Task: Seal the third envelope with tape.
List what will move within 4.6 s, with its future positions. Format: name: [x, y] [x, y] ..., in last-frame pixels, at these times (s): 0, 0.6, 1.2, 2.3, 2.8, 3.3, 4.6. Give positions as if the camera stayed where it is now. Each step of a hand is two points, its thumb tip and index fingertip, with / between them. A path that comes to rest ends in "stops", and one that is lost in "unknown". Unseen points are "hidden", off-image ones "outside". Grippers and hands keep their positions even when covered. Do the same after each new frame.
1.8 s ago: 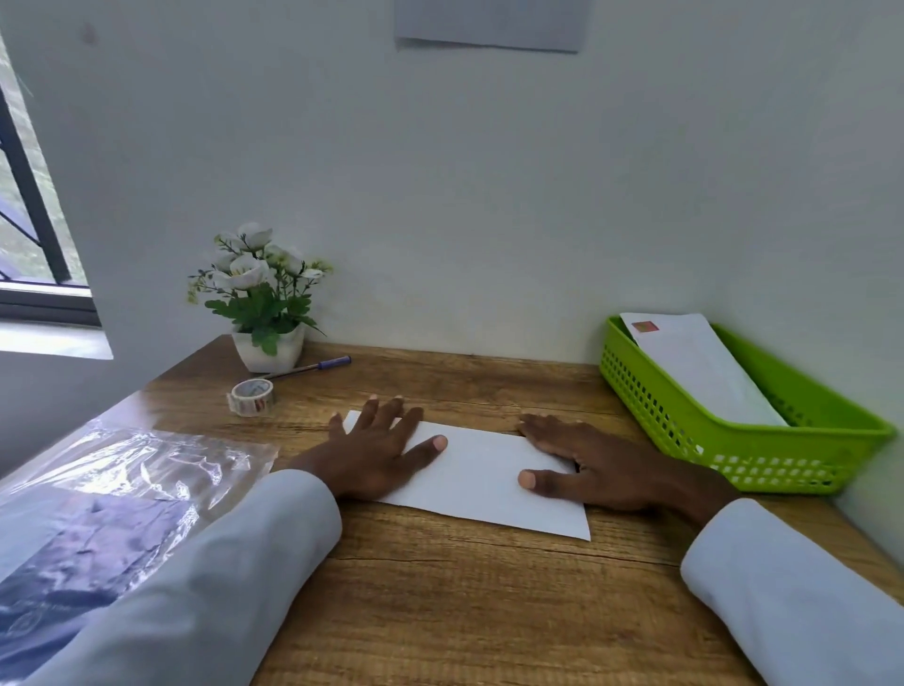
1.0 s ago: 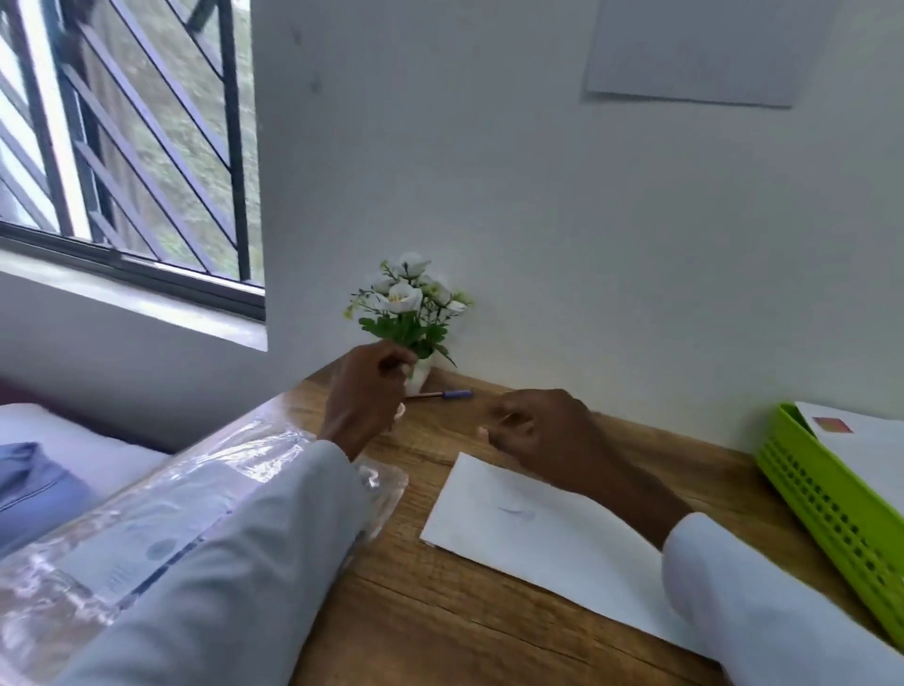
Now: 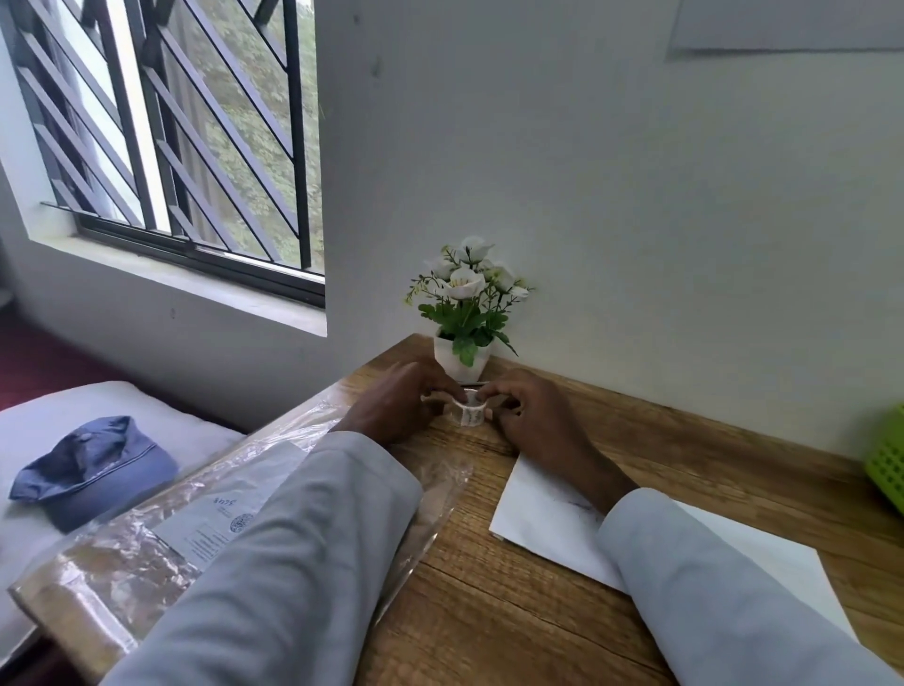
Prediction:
roll of patterned tape: [469, 407] [467, 404] [465, 405] [453, 405] stops
small piece of patterned tape: hidden hidden hidden [495, 406] [492, 375] [646, 485] [760, 523]
left hand: [445, 408]/[468, 395] [466, 411]/[471, 395] [471, 413]/[470, 394] [462, 412]/[461, 393] [471, 364]/[465, 373] [642, 485]/[636, 500] [745, 550]/[745, 535]
right hand: [488, 412]/[475, 393] [469, 414]/[482, 406] [486, 407]/[483, 397] [506, 402]/[501, 393] [502, 377]/[513, 366] [680, 475]/[696, 461] [787, 529]/[794, 508]

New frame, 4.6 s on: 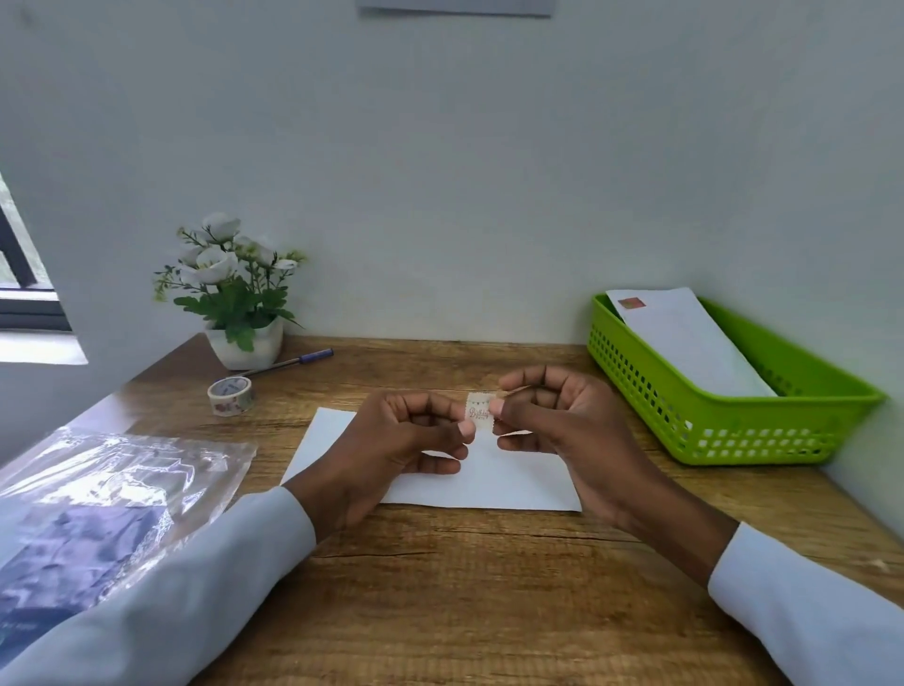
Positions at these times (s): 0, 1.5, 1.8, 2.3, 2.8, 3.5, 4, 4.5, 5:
small piece of patterned tape: [480, 409] [532, 429] stops
left hand: [472, 433]/[474, 422] [524, 457]/[519, 411] [524, 456]/[527, 410] [521, 451]/[531, 415] [525, 451]/[530, 418] [519, 449]/[532, 422] [543, 437]/[539, 423] [530, 434]/[526, 412] [515, 423]/[513, 406]
right hand: [494, 406]/[501, 389] [542, 438]/[540, 426] [546, 441]/[540, 427] [539, 443]/[528, 430] [538, 444]/[530, 431] [535, 444]/[531, 433] [570, 441]/[544, 442] [567, 441]/[533, 429] [559, 430]/[521, 405]

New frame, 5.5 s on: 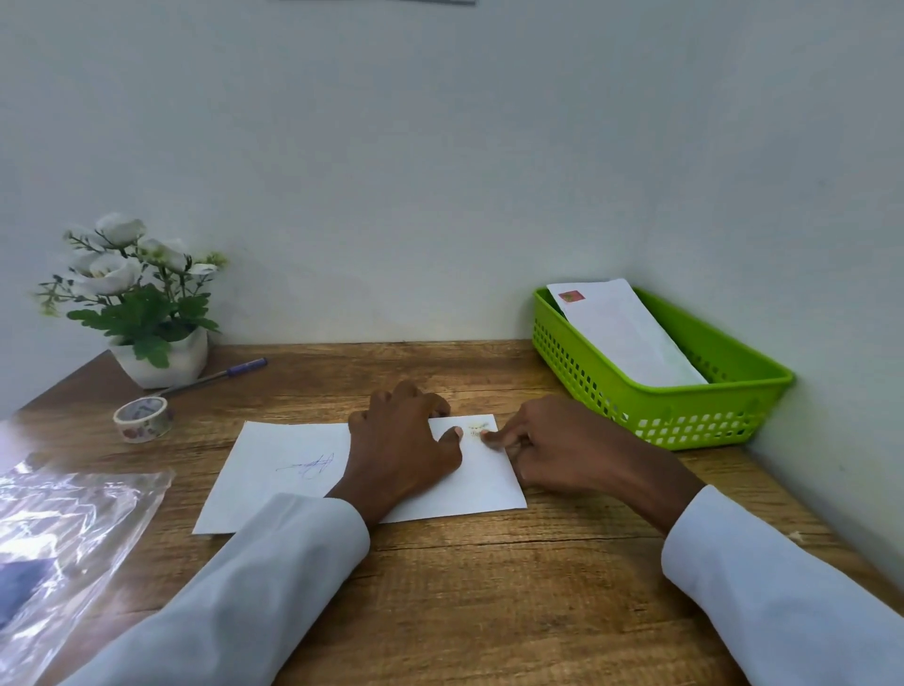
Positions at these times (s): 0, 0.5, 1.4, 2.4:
white envelope with blue writing: [362, 470] [364, 442] [649, 254] [628, 349]
small piece of patterned tape: [480, 430] [458, 350] [576, 143] [570, 295]
left hand: [459, 424]/[448, 401] [428, 342]/[421, 364] [572, 187]/[568, 196] [576, 315]/[542, 304]
right hand: [508, 445]/[478, 438] [478, 412]/[478, 409] [670, 194]/[669, 192] [670, 307]/[662, 303]

